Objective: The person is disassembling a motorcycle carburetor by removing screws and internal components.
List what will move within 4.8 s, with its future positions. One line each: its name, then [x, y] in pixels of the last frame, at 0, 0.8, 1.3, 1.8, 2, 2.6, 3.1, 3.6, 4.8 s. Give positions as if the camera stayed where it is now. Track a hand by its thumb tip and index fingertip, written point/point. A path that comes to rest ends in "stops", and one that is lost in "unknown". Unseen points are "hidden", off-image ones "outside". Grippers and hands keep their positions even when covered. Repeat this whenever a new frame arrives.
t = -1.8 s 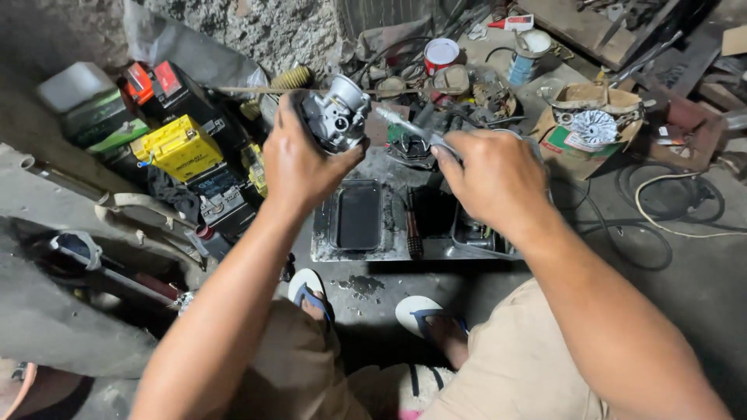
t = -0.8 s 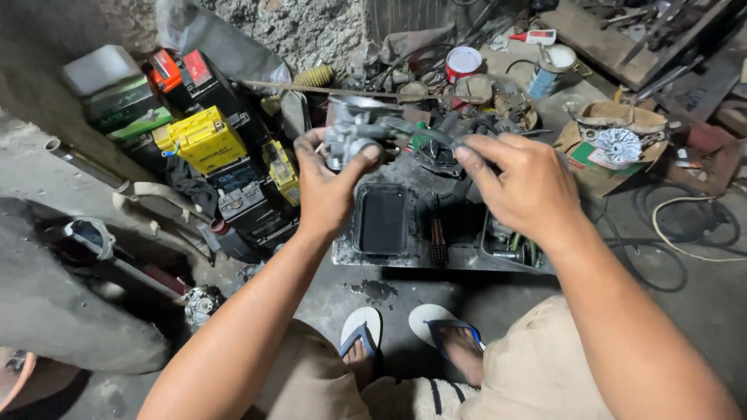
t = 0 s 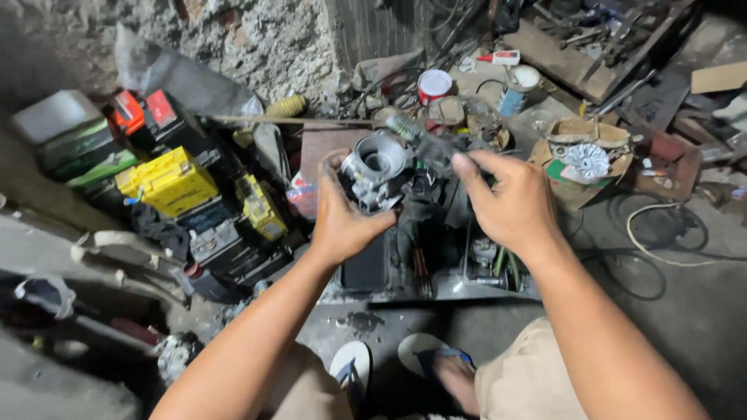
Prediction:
dirty green and gray toothbrush: [439, 147] [416, 168] [436, 151] [453, 196] [438, 197] [443, 170] [449, 188] [452, 178] [459, 167]
left hand: [392, 214]/[344, 161] [397, 198]/[344, 155] [404, 200]/[349, 157] [396, 200]/[344, 147] [399, 200]/[346, 144] [406, 208]/[359, 146] [393, 201]/[342, 147] [383, 193]/[336, 145] [398, 204]/[348, 146]
right hand: [460, 159]/[459, 166] [435, 174]/[441, 180] [459, 168]/[460, 166] [465, 208]/[478, 203] [454, 210]/[466, 198] [458, 186]/[467, 177] [462, 200]/[475, 198] [469, 191]/[482, 184] [473, 181]/[486, 175]

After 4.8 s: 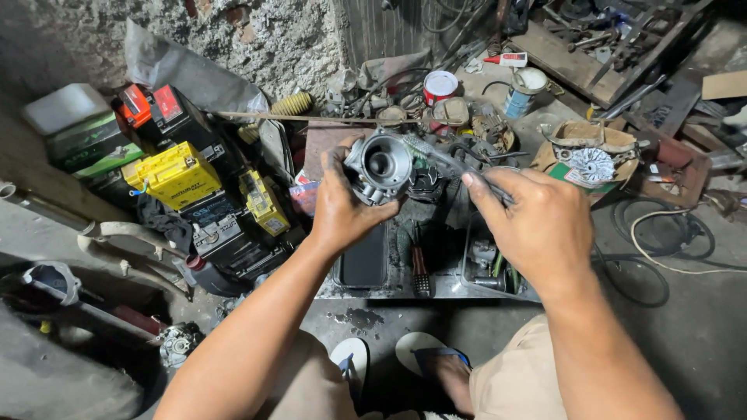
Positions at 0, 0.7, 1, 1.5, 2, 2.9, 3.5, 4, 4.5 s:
silver metal carburetor body: [381, 167] [390, 172] [394, 172] [401, 176] [399, 174] [374, 163] stops
dirty green and gray toothbrush: [458, 167] [429, 189] [456, 166] [454, 169] [455, 171] [461, 165] [460, 167] [462, 163] [461, 159]
left hand: [397, 203]/[349, 144] [407, 209]/[362, 146] [408, 211]/[362, 145] [413, 210]/[350, 145] [410, 215]/[366, 146] [393, 198]/[342, 154] [388, 204]/[341, 164] stops
right hand: [470, 180]/[484, 175] [440, 203]/[453, 197] [469, 179]/[483, 175] [469, 183]/[481, 178] [470, 184]/[484, 180] [480, 177]/[486, 182] [478, 173]/[483, 180] [479, 174]/[486, 177] [481, 173]/[484, 183]

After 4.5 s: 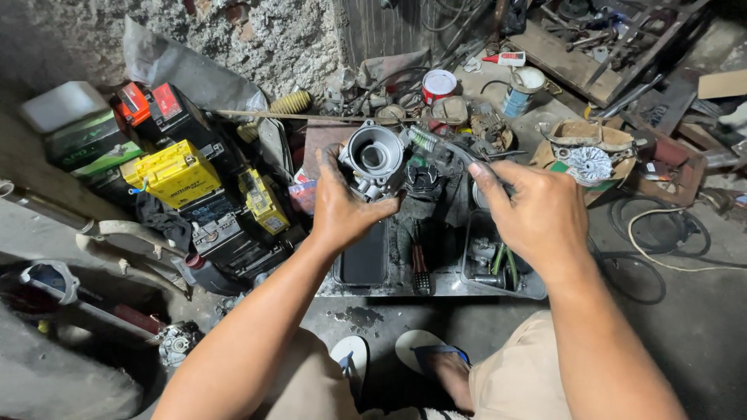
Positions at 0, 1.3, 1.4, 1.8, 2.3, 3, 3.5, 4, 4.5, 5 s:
dirty green and gray toothbrush: [462, 156] [467, 163] [466, 163] [469, 137] [452, 155] [447, 167] [443, 162] [442, 164] [453, 157] [456, 157]
left hand: [385, 201]/[339, 160] [390, 202]/[352, 152] [390, 201]/[353, 151] [376, 189]/[354, 161] [333, 149]/[381, 151] [333, 153]/[383, 160] [327, 150]/[378, 160] [330, 151]/[377, 158] [355, 160]/[374, 168] [360, 169]/[362, 173]
right hand: [482, 170]/[485, 181] [479, 172]/[489, 175] [477, 172]/[485, 175] [484, 158]/[479, 168] [469, 167]/[473, 170] [465, 174]/[468, 168] [468, 167]/[470, 162] [464, 168]/[468, 163] [470, 166]/[471, 167] [473, 166]/[471, 165]

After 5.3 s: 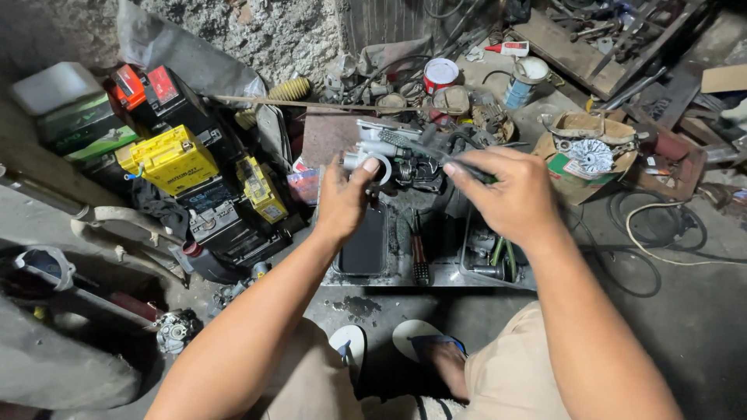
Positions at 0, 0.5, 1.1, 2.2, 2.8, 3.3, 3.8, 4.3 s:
silver metal carburetor body: [378, 154] [373, 152] [370, 157] [353, 162] [353, 161] [362, 167] [349, 163] [352, 163]
dirty green and gray toothbrush: [437, 156] [434, 157] [437, 155] [430, 153] [414, 162] [407, 165] [419, 165] [407, 171]
left hand: [374, 160]/[366, 160] [367, 155]/[362, 160] [337, 144]/[378, 156] [312, 142]/[380, 158] [305, 144]/[374, 161] [315, 148]/[373, 165] [307, 140]/[361, 154] [307, 139]/[363, 155]
right hand: [455, 165]/[453, 164] [453, 170]/[453, 167] [455, 161]/[455, 158] [447, 155]/[447, 154] [434, 168]/[432, 168] [426, 179]/[425, 177] [439, 185]/[440, 179] [421, 184]/[421, 177]

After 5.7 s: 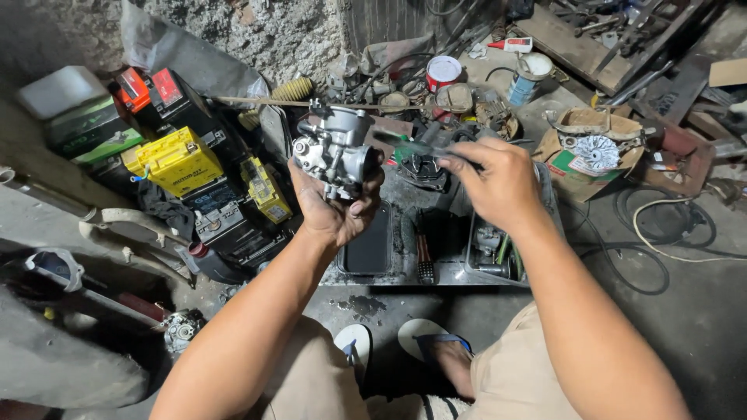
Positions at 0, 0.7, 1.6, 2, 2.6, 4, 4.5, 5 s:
silver metal carburetor body: [336, 149] [341, 156] [365, 147] [387, 158] [382, 161] [381, 196] [351, 195] [389, 194]
dirty green and gray toothbrush: [427, 149] [437, 141] [447, 148] [433, 155] [426, 166] [414, 134] [395, 200] [389, 217]
left hand: [300, 145]/[363, 157] [293, 136]/[358, 147] [359, 148]/[366, 151] [402, 175]/[366, 161] [412, 193]/[354, 147] [349, 187]/[380, 191] [324, 185]/[359, 192] [372, 177]/[388, 182]
right hand: [447, 157]/[445, 153] [454, 152]/[454, 153] [465, 154]/[467, 157] [441, 163]/[447, 164] [434, 174]/[438, 171] [406, 173]/[413, 175] [399, 226]/[402, 222] [392, 245]/[400, 237]

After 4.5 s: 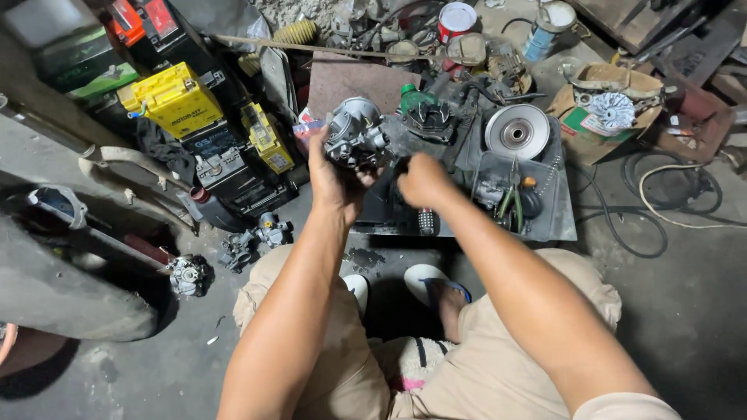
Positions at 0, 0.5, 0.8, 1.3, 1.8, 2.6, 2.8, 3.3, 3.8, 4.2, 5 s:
silver metal carburetor body: [356, 135] [395, 135] [432, 134] [489, 143] [475, 137] [472, 135] [473, 133] [470, 135] [466, 138] stops
dirty green and gray toothbrush: [400, 149] [393, 166] [389, 176] [382, 193] stops
left hand: [328, 122]/[363, 134] [378, 113]/[394, 125] [417, 112]/[434, 128] [476, 115]/[488, 128] [452, 109]/[478, 125] [446, 106]/[476, 123] [445, 106]/[476, 123] [444, 107]/[476, 124] [439, 109]/[469, 125] [439, 110]/[471, 125] [432, 107]/[464, 121]
right hand: [403, 175]/[406, 173] [395, 193]/[403, 187] [430, 183]/[439, 177] [510, 183]/[518, 173] [493, 194]/[499, 189] [512, 186]/[516, 170] [516, 184]/[515, 178] [494, 205]/[496, 203] [494, 205]/[498, 212] [505, 210]/[506, 214] [481, 222]/[487, 216]

